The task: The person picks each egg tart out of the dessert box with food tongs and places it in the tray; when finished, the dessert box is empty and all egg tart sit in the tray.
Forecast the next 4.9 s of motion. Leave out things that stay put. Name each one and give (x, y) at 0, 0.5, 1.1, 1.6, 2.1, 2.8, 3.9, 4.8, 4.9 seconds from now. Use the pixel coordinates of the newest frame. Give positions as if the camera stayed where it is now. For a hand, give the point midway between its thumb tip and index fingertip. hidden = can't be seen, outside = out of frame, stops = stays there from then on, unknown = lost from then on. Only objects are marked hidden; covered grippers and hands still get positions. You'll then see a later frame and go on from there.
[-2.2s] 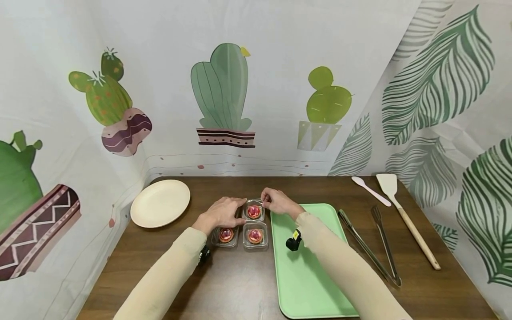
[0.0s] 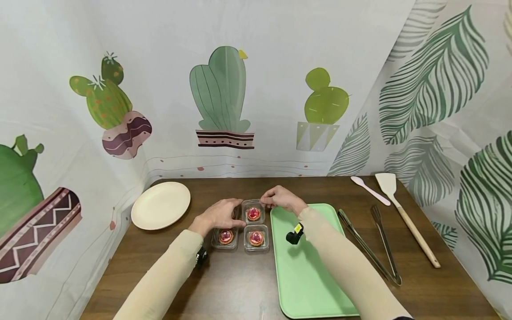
clear plastic dessert box lid: (254, 212) (254, 210) (255, 205) (257, 198) (258, 199) (257, 205) (257, 210) (257, 248) (257, 256)
right hand: (261, 202) (262, 200) (266, 196) (269, 193) (268, 200) (269, 211) (267, 203) (265, 250) (265, 256)

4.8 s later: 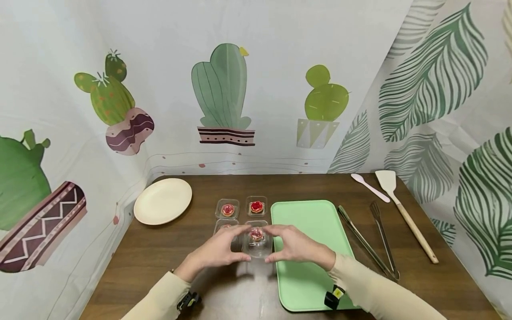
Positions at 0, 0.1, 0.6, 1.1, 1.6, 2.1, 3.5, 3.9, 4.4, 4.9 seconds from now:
clear plastic dessert box lid: (257, 243) (257, 250) (257, 268) stops
left hand: (252, 243) (252, 249) (252, 267) (252, 267) (247, 261) (233, 227) (223, 206) stops
right hand: (265, 244) (265, 250) (263, 269) (263, 269) (263, 258) (252, 225) (237, 197) (235, 203) stops

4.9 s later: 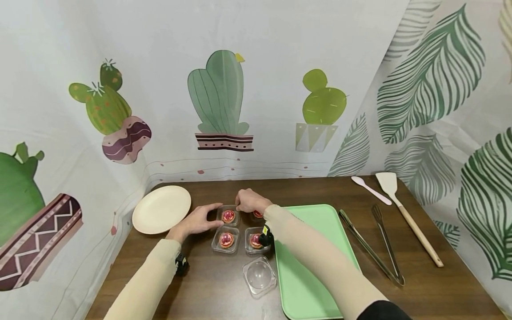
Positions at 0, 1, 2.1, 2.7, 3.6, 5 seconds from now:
clear plastic dessert box lid: (229, 216) (229, 215) (229, 214) (228, 212) (228, 210) (233, 206)
right hand: (236, 208) (239, 208) (234, 206) (234, 204) (235, 200) (242, 196)

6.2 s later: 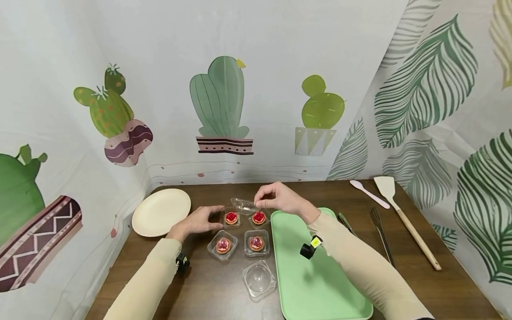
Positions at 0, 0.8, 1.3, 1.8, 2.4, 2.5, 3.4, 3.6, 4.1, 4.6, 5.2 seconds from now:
clear plastic dessert box lid: (245, 205) (249, 212) (249, 213) (247, 217) (247, 217) (247, 216) (246, 218) (241, 225) (230, 248) (225, 262) (224, 272)
left hand: (224, 217) (225, 214) (238, 210) (247, 217) (248, 217) (248, 216) (244, 218) (239, 227) (228, 250) (223, 263) (222, 273)
right hand: (257, 207) (259, 220) (261, 223) (260, 230) (260, 227) (259, 220) (252, 219) (246, 226) (236, 252) (230, 264) (233, 278)

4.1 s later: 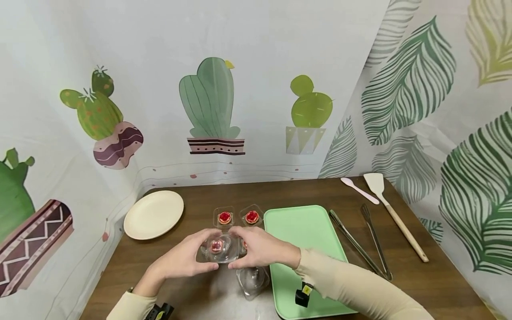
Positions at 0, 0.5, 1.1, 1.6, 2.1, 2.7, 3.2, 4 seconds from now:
clear plastic dessert box lid: (222, 248) (218, 262) (217, 272) (219, 277) stops
left hand: (221, 249) (216, 263) (215, 273) (218, 275) (219, 276) (226, 262) (237, 245) (246, 240)
right hand: (228, 252) (224, 264) (227, 278) (231, 273) (231, 271) (233, 254) (246, 236) (254, 231)

